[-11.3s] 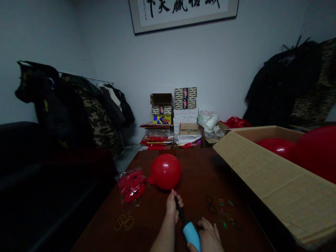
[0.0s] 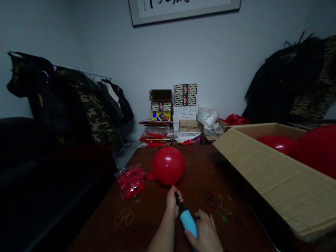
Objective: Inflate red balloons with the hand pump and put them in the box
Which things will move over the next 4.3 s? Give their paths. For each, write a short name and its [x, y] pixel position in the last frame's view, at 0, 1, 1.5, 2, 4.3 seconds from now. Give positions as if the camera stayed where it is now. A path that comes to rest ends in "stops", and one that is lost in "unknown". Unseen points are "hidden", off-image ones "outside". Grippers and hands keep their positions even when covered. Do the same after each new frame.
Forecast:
blue and black hand pump: [186, 218] [190, 228] [189, 228] [189, 228] [183, 216]

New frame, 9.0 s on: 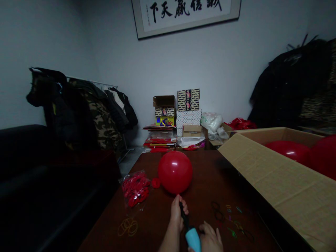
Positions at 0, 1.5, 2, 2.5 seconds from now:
blue and black hand pump: [190, 232] [191, 233] [195, 241] [189, 226]

